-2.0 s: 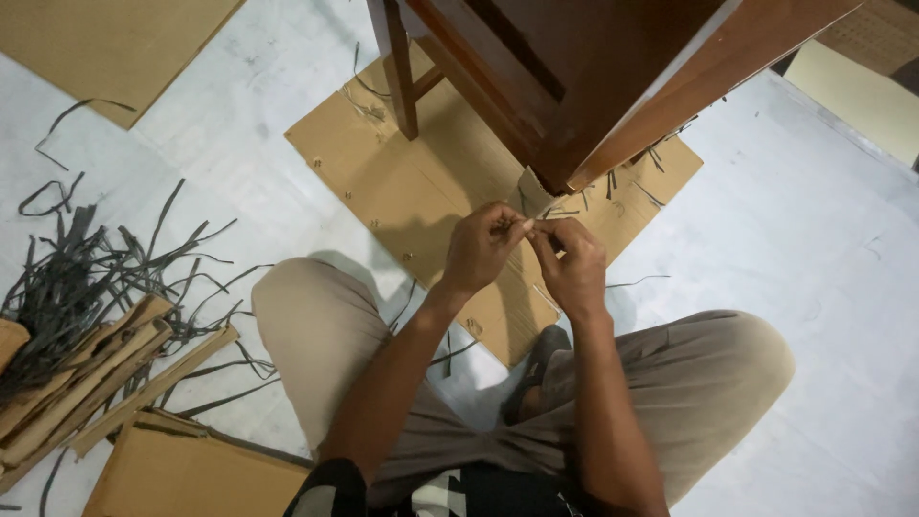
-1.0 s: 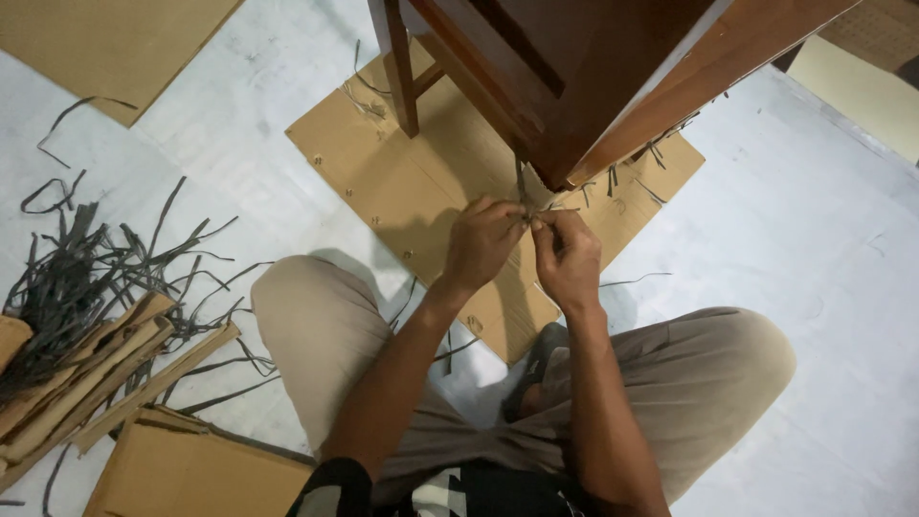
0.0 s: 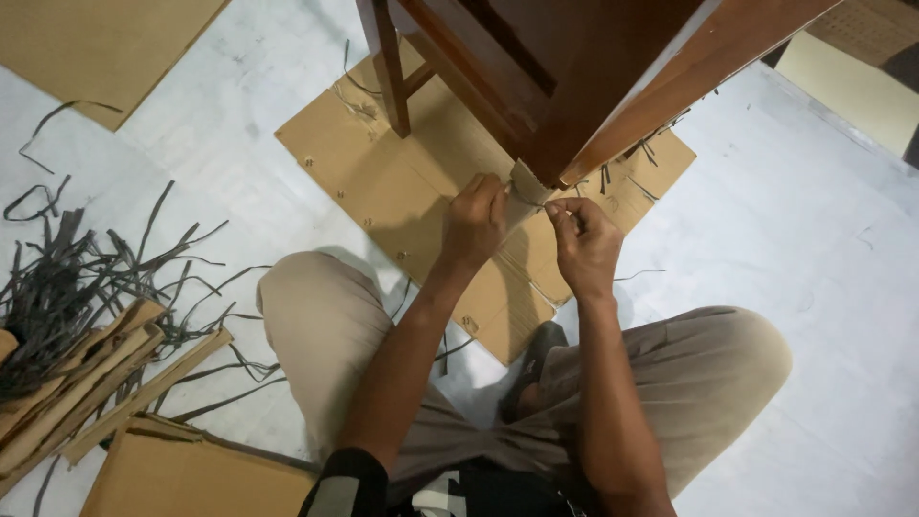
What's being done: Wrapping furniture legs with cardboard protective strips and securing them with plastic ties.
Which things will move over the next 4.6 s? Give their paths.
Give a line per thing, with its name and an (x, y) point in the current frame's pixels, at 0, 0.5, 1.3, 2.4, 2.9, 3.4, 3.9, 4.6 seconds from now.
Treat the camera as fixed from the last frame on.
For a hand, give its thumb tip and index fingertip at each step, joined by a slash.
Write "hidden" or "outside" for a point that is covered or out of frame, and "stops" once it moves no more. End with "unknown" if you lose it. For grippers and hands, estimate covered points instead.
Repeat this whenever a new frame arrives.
left hand: (501, 186)/(502, 200) (510, 201)/(505, 215) (522, 203)/(520, 213) (529, 218)/(533, 209) (527, 221)/(522, 206) (522, 204)/(521, 201) (531, 196)/(532, 194) (512, 196)/(518, 191)
right hand: (553, 212)/(554, 211) (559, 222)/(554, 222) (529, 218)/(528, 215) (540, 219)/(538, 208) (533, 224)/(529, 213) (533, 223)/(536, 214) (529, 229)/(529, 231) (513, 247)/(515, 242)

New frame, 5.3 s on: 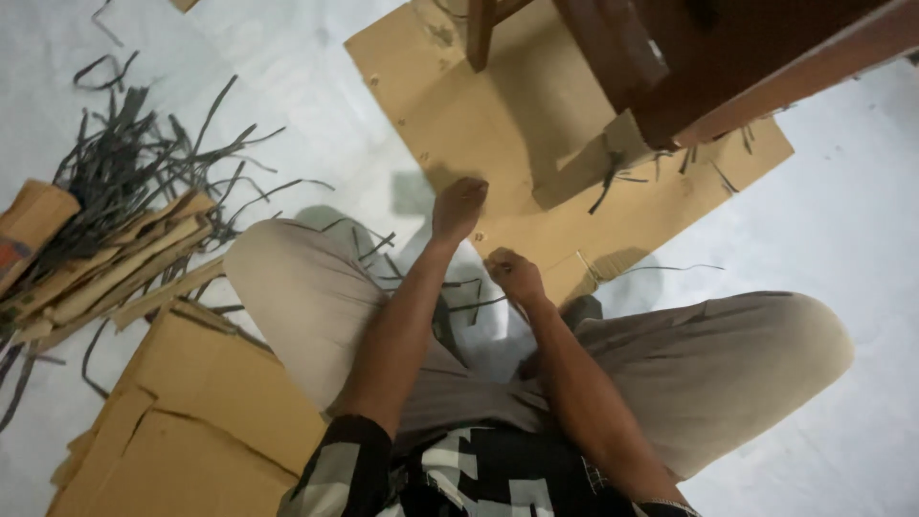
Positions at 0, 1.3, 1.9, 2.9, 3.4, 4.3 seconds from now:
black plastic tie: (477, 294) (513, 224) (554, 218) (635, 205) (638, 196) (608, 193)
left hand: (482, 186)/(485, 184) (513, 216)/(511, 214) (552, 220)/(550, 221) (563, 201)/(577, 138) (606, 187)/(594, 130) (597, 196)/(577, 133)
right hand: (487, 267)/(489, 262) (521, 228)/(523, 233) (563, 229)/(563, 215) (657, 232)/(654, 239) (659, 218)/(649, 226) (618, 181)/(605, 185)

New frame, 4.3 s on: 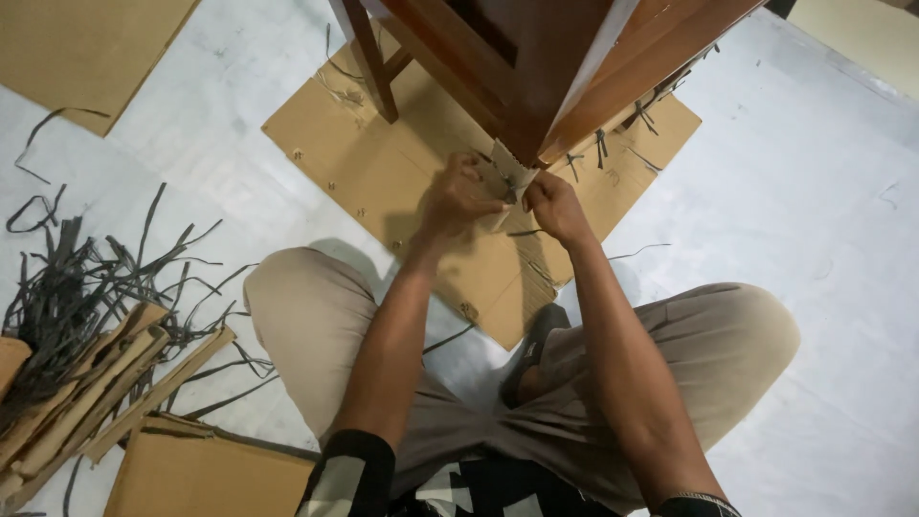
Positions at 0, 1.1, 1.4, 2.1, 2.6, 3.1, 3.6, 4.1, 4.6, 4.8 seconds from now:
black plastic tie: (523, 204) (519, 208) (510, 208) (504, 211) (500, 223) (500, 232) (493, 225) (489, 217) stops
left hand: (513, 209)/(479, 158) (513, 205)/(484, 188) (502, 205)/(487, 195) (494, 217)/(492, 219) (499, 228)/(499, 228) (498, 232)/(498, 232) (484, 235)/(483, 229) (466, 199)/(480, 215) (485, 213)/(489, 219) (484, 216)/(487, 217)
right hand: (531, 190)/(521, 196) (531, 207)/(525, 209) (513, 216)/(509, 216) (502, 227)/(501, 228) (517, 240)/(506, 236) (502, 221)/(508, 223) (501, 223)/(499, 217) stops

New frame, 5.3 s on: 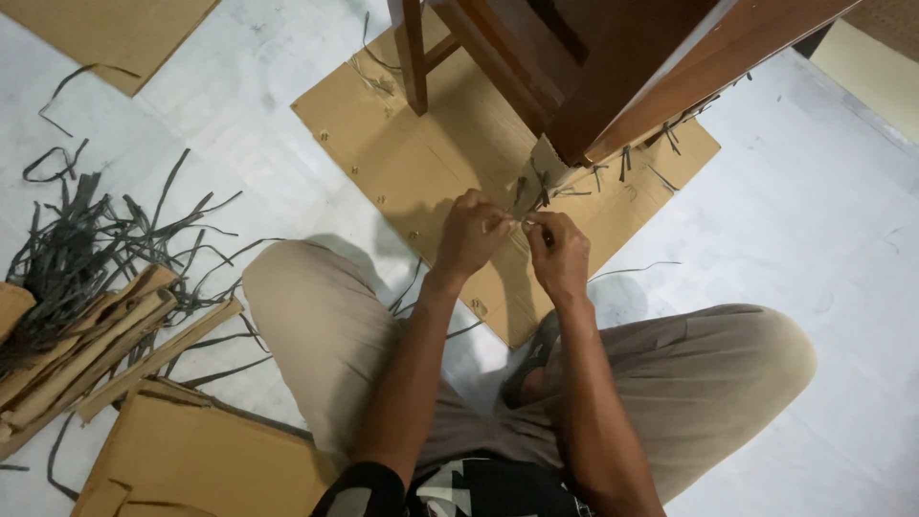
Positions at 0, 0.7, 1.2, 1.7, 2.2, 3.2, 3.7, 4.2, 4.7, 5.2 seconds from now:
black plastic tie: (521, 220) (533, 207) (532, 204) (529, 211) (531, 211) (538, 209) (536, 205) (537, 207) stops
left hand: (506, 220)/(506, 218) (497, 205)/(498, 209) (492, 195)/(491, 210) (500, 224)/(515, 218) (518, 217)/(520, 217) (522, 219)/(523, 215) (526, 215)/(522, 208) (529, 206)/(527, 201) (533, 203)/(533, 198) (537, 209)/(537, 204)
right hand: (529, 229)/(530, 222) (553, 220)/(559, 222) (559, 221)/(563, 225) (537, 231)/(537, 216) (530, 222)/(531, 215) (526, 218)/(529, 215) (526, 222)/(530, 210) (529, 227)/(534, 219) (528, 232)/(525, 233) (521, 241)/(519, 238)

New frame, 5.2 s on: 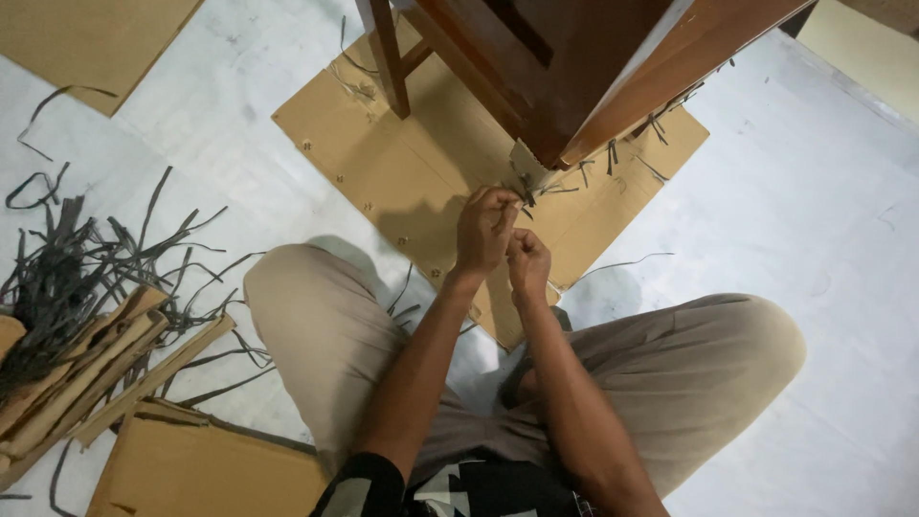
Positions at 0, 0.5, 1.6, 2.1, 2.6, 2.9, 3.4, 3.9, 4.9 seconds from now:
black plastic tie: (405, 280) (405, 280) (401, 289) (435, 262) (485, 243) (544, 226) (544, 189) (535, 199) (523, 213)
left hand: (518, 206)/(518, 201) (483, 218)/(482, 212) (393, 299)/(387, 297) (443, 256)/(439, 251) (474, 230)/(463, 219) (515, 212)/(500, 211) (520, 213)/(494, 159) (531, 215)/(506, 181) (521, 212)/(501, 209)
right hand: (506, 239)/(503, 235) (493, 261)/(493, 261) (429, 297)/(430, 290) (449, 254)/(440, 261) (500, 255)/(504, 264) (552, 248)/(553, 260) (545, 185)/(544, 193) (535, 189)/(533, 197) (522, 228)/(522, 226)

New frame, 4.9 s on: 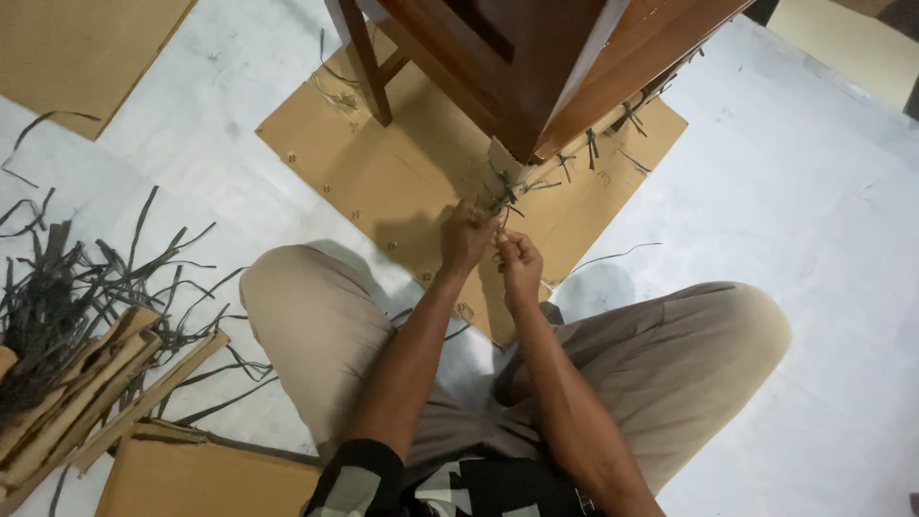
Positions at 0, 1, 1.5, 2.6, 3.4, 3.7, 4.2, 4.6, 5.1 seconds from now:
black plastic tie: (501, 224) (494, 243) (491, 253) (485, 236) (490, 231) (488, 230) (491, 229) (501, 218) (500, 221)
left hand: (501, 222)/(481, 220) (491, 238)/(492, 242) (491, 247)/(492, 242) (474, 239)/(473, 238) (484, 228)/(484, 229) (482, 241)/(486, 232) (475, 224)/(475, 228) (469, 223)/(469, 225) (473, 234)/(472, 230)
right hand: (504, 237)/(503, 235) (490, 250)/(487, 256) (501, 255)/(499, 251) (487, 242)/(486, 239) (495, 239)/(493, 235) (492, 240)/(490, 236) (510, 230)/(511, 228) (522, 226)/(528, 229) (522, 229)/(526, 234)

